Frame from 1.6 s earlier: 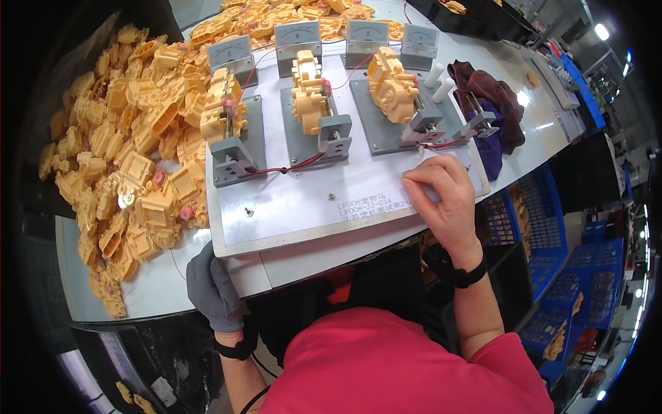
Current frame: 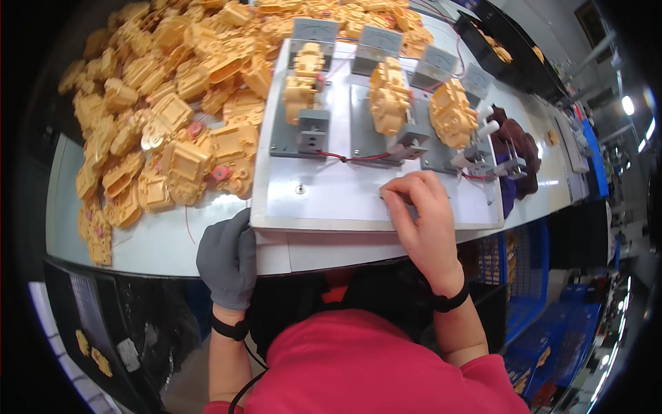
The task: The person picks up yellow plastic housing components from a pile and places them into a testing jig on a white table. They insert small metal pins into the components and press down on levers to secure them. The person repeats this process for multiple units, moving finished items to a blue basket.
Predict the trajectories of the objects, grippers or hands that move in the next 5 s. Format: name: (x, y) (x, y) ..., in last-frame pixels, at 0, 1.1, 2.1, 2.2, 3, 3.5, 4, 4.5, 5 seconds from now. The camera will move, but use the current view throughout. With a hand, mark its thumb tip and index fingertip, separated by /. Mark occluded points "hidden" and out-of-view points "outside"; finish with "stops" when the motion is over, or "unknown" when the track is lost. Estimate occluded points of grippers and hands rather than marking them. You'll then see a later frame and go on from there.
left hand: (248, 230)/(246, 211) (278, 248)/(267, 223) (279, 245)/(268, 224) (279, 244)/(269, 223) (278, 244)/(268, 223) (272, 245)/(265, 224) (267, 244)/(259, 223) (264, 241)/(256, 221) (262, 242)/(255, 221)
right hand: (388, 198)/(391, 193) (393, 207)/(399, 187) (335, 203)/(332, 192) (334, 202)/(332, 191) (330, 204)/(329, 191) (319, 204)/(320, 195) (318, 200)/(320, 194) (390, 204)/(395, 191) (392, 202)/(394, 196)

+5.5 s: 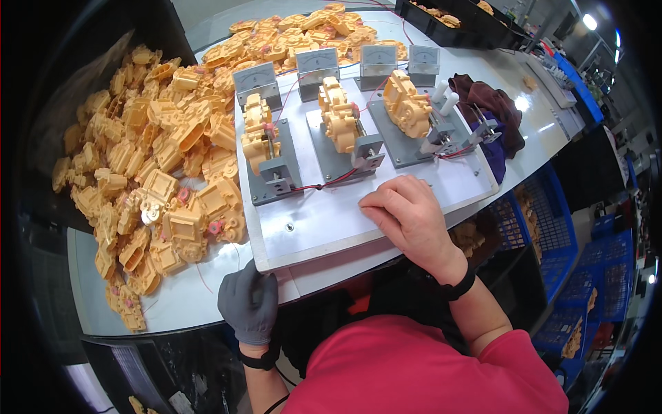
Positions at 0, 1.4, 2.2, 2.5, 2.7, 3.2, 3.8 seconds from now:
left hand: (265, 277)/(256, 261) (269, 266)/(262, 245) (278, 240)/(274, 237) (275, 239)/(272, 235) (280, 242)/(278, 237) (278, 238)/(273, 233) (271, 249)/(265, 239)
right hand: (369, 210)/(370, 204) (380, 204)/(380, 192) (358, 210)/(370, 206) (358, 204)/(367, 200) (364, 204)/(372, 201) (358, 201)/(368, 200) (368, 203)/(376, 203)

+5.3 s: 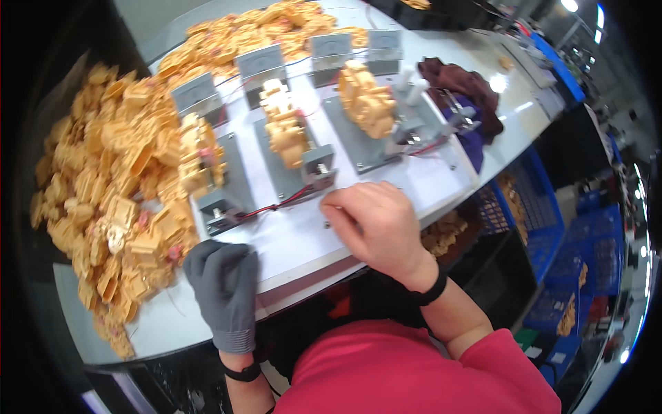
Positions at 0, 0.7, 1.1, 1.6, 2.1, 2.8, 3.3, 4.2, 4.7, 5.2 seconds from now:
left hand: (251, 263)/(241, 254) (250, 265)/(235, 252) (254, 266)/(234, 245) (258, 266)/(244, 255) (260, 263)/(244, 248) (235, 135)/(217, 106) (138, 102)/(122, 63) (181, 300)/(157, 278) (231, 291)/(219, 262) (215, 291)/(207, 263)
right hand: (328, 211)/(336, 208) (227, 262)/(220, 209) (237, 242)/(235, 188) (244, 241)/(241, 191) (248, 240)/(245, 191) (250, 235)/(240, 209) (246, 231)/(240, 202) (320, 250)/(308, 216) (331, 228)/(335, 221) (324, 232)/(327, 221)

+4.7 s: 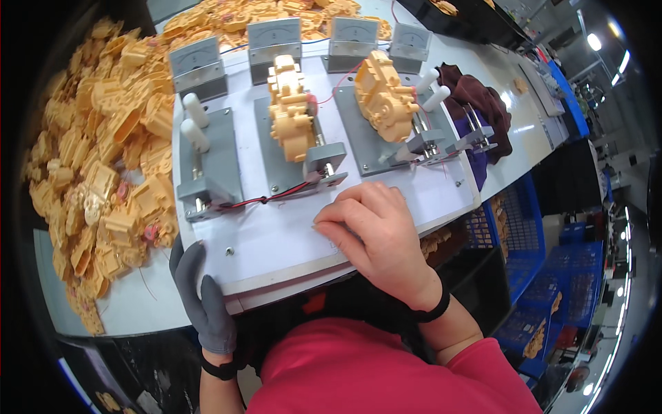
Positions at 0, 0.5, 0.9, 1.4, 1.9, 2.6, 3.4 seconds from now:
yellow plastic gearbox housing: (291, 108) (291, 108) (291, 108) (291, 108) (291, 108) (291, 108) (285, 129)
left hand: (206, 280)/(197, 247) (190, 279)/(184, 245) (188, 277)/(182, 241) (199, 276)/(191, 244) (201, 275)/(193, 243) (200, 275)/(192, 242) (261, 128)/(300, 106)
right hand: (324, 228)/(329, 222) (315, 232)/(321, 221) (315, 232)/(321, 221) (318, 232)/(322, 227) (318, 230)/(325, 225) (319, 226)/(328, 219) (304, 228)/(316, 189)

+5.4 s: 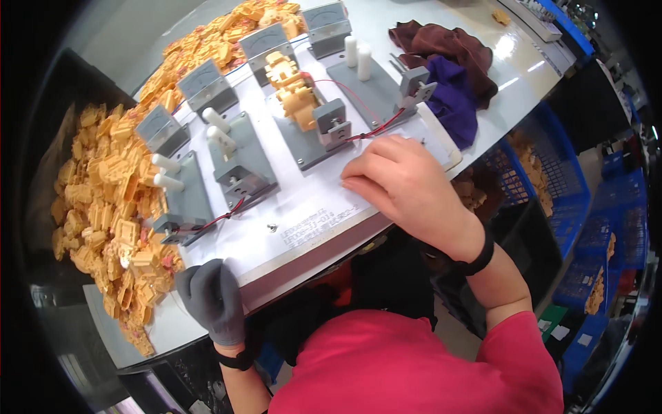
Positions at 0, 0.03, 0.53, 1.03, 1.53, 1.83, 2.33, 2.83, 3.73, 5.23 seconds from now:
left hand: (222, 272)/(216, 264) (222, 272)/(216, 264) (218, 275)/(211, 266) (214, 273)/(207, 265) (216, 274)/(212, 266) (220, 276)/(214, 268) (220, 275)/(215, 268) (221, 275)/(216, 265) (241, 290)/(232, 278) (247, 272)/(236, 267)
right hand: (352, 187)/(357, 179) (350, 186)/(356, 178) (343, 190)/(349, 182) (342, 189)/(345, 179) (345, 192)/(351, 184) (348, 192)/(353, 187) (348, 194)/(352, 186) (348, 187)/(352, 180) (369, 196)/(373, 184) (379, 186)/(379, 175)

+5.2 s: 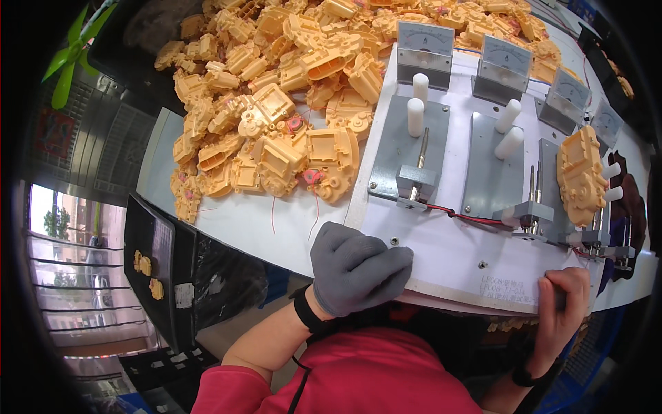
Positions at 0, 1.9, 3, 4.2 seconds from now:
left hand: (399, 259)/(406, 254) (398, 251)/(409, 247) (400, 252)/(410, 246) (440, 223)/(507, 188)

